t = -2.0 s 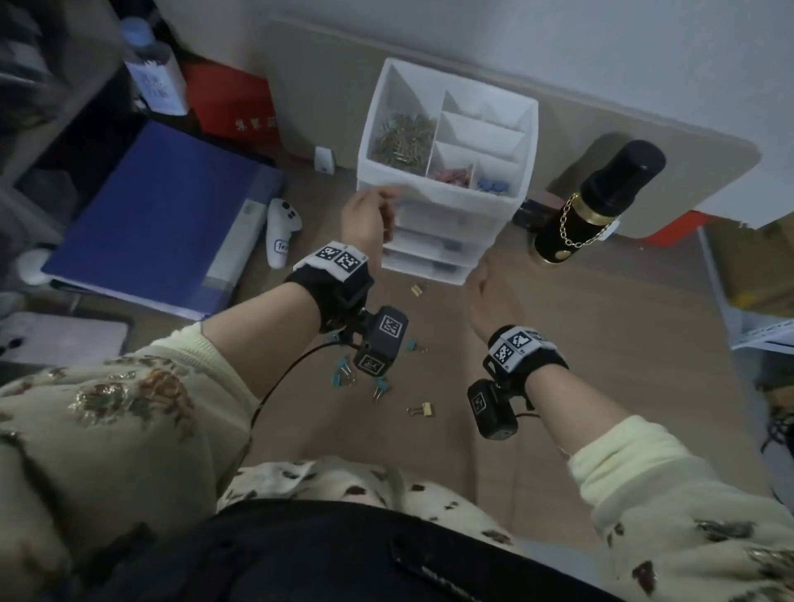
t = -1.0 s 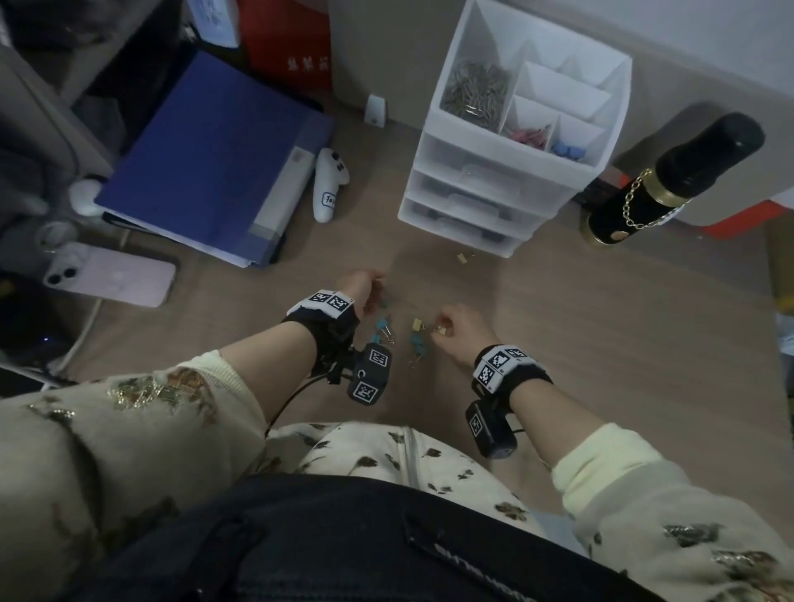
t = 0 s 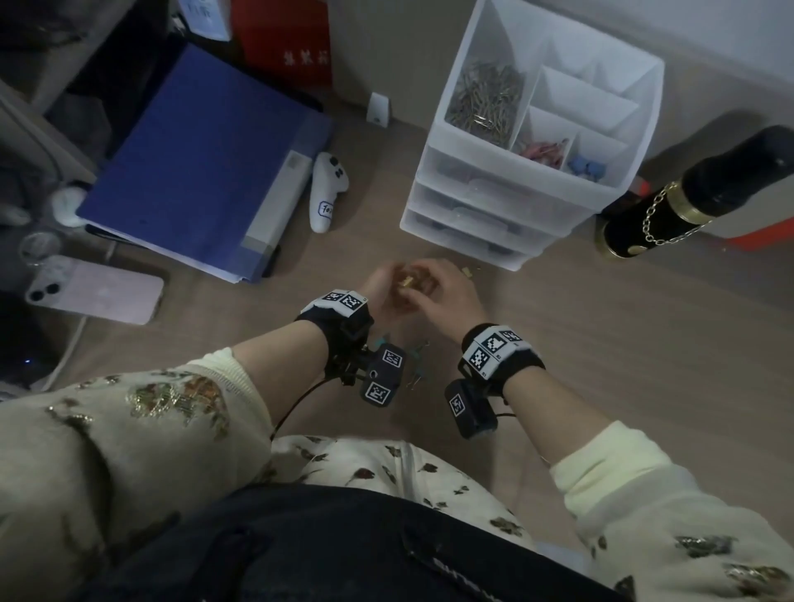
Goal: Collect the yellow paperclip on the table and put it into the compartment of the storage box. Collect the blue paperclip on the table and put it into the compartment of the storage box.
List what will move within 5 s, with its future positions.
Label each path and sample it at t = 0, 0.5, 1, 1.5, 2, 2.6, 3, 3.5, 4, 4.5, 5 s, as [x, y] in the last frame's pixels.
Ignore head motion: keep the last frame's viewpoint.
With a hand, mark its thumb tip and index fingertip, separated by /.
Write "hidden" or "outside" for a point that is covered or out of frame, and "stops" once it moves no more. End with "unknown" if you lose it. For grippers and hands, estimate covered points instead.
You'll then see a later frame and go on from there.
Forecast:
yellow binder clip: [468, 271] [458, 280] [448, 291] hidden hidden hidden hidden hidden hidden hidden hidden
bunch of yellow binder clips: hidden [348, 269] [363, 278] [415, 281] [531, 126] [570, 78] hidden hidden hidden hidden hidden
blue binder clip: [417, 353] [417, 353] [417, 353] [417, 353] [417, 353] [417, 353] [417, 353] [417, 353] [415, 351] [395, 325] hidden
bunch of blue binder clips: [379, 334] [379, 334] [379, 334] [379, 334] [379, 334] [379, 334] [379, 334] [379, 334] [379, 334] [379, 334] [378, 355]
left hand: [403, 266]/[416, 274] [342, 245]/[349, 257] [358, 252]/[374, 261] [424, 261]/[428, 267] [540, 92]/[554, 99] [590, 17]/[608, 16] [563, 13]/[583, 20] [463, 177]/[462, 188] [378, 286]/[386, 292] [362, 288]/[375, 295] [338, 294]/[347, 306]
right hand: [405, 288]/[409, 269] [463, 286]/[463, 268] [448, 289]/[456, 291] [451, 252]/[444, 244] [645, 144]/[661, 95] [626, 113]/[646, 77] [622, 143]/[641, 103] [496, 259]/[487, 233] [412, 362]/[412, 335] [391, 332]/[386, 327] [362, 372]/[370, 327]

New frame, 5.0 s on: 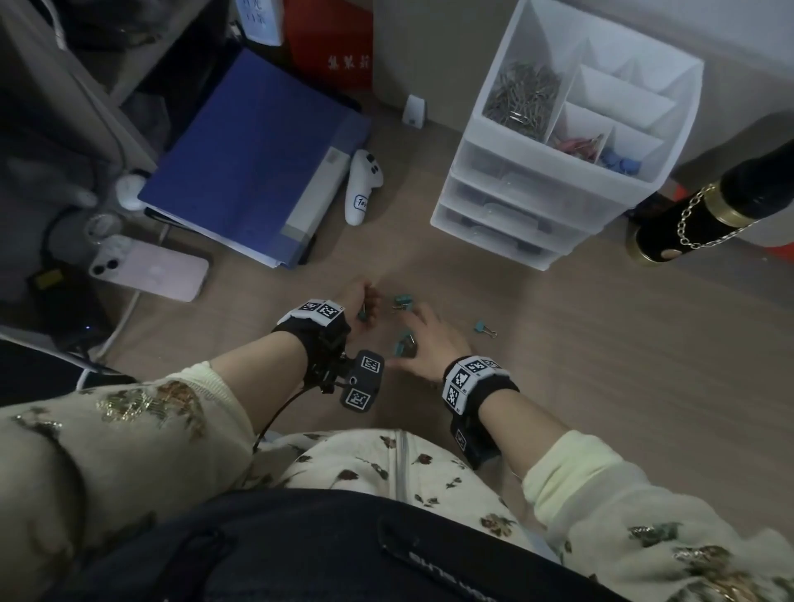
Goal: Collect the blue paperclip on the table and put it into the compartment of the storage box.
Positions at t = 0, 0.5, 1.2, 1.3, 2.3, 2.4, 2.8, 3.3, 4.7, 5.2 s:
blue binder clip: [480, 328] [480, 328] [480, 328] [480, 328] [480, 328] [480, 328] [480, 328] [480, 328] [465, 334] [442, 306]
bunch of blue binder clips: [406, 344] [419, 342] [400, 302] [394, 303] [373, 296] [376, 299] [403, 310] [394, 325] [388, 314] [393, 319]
left hand: [370, 283]/[379, 294] [374, 288]/[382, 293] [410, 283]/[420, 287] [401, 276]/[411, 284] [375, 278]/[383, 284] [380, 281]/[388, 288] [407, 288]/[415, 300] [404, 305]/[404, 312] [396, 298]/[399, 303] [399, 299]/[406, 308]
right hand: [390, 359]/[399, 317] [413, 349]/[410, 330] [409, 301]/[402, 283] [409, 298]/[404, 280] [419, 325]/[426, 317] [428, 317]/[433, 310] [419, 311]/[423, 285] [452, 380]/[438, 363] [455, 340]/[470, 325] [431, 313]/[439, 311]

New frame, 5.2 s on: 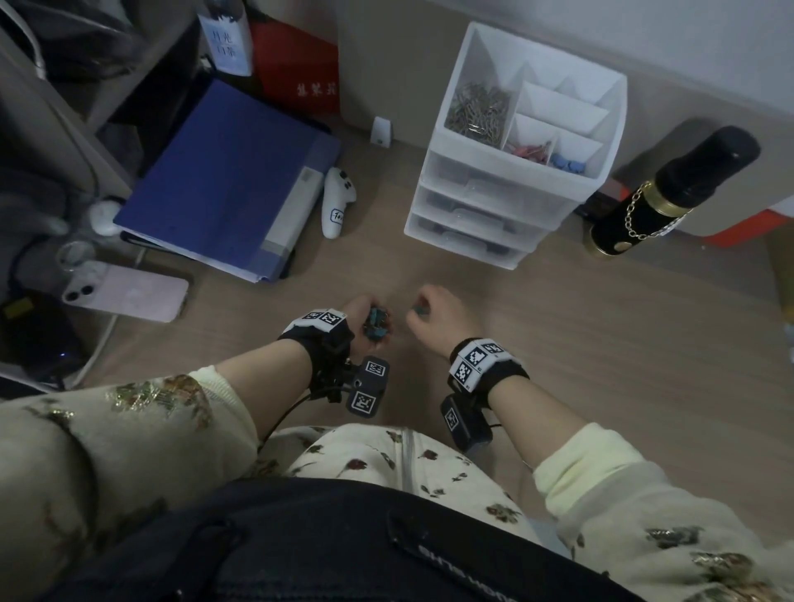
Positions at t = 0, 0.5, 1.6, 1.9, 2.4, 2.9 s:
bunch of blue binder clips: [376, 323] [399, 280] [532, 40] [542, 51] [553, 51] hidden
left hand: [380, 305]/[388, 312] [405, 266]/[410, 277] [521, 21]/[548, 29] [535, 3]/[550, 38] [541, 7]/[566, 43] [542, 13]/[574, 26]
right hand: [412, 313]/[419, 312] [415, 279]/[414, 269] [596, 47]/[585, 38] [575, 45]/[559, 43] [560, 77]/[559, 42] [575, 51]/[560, 36]

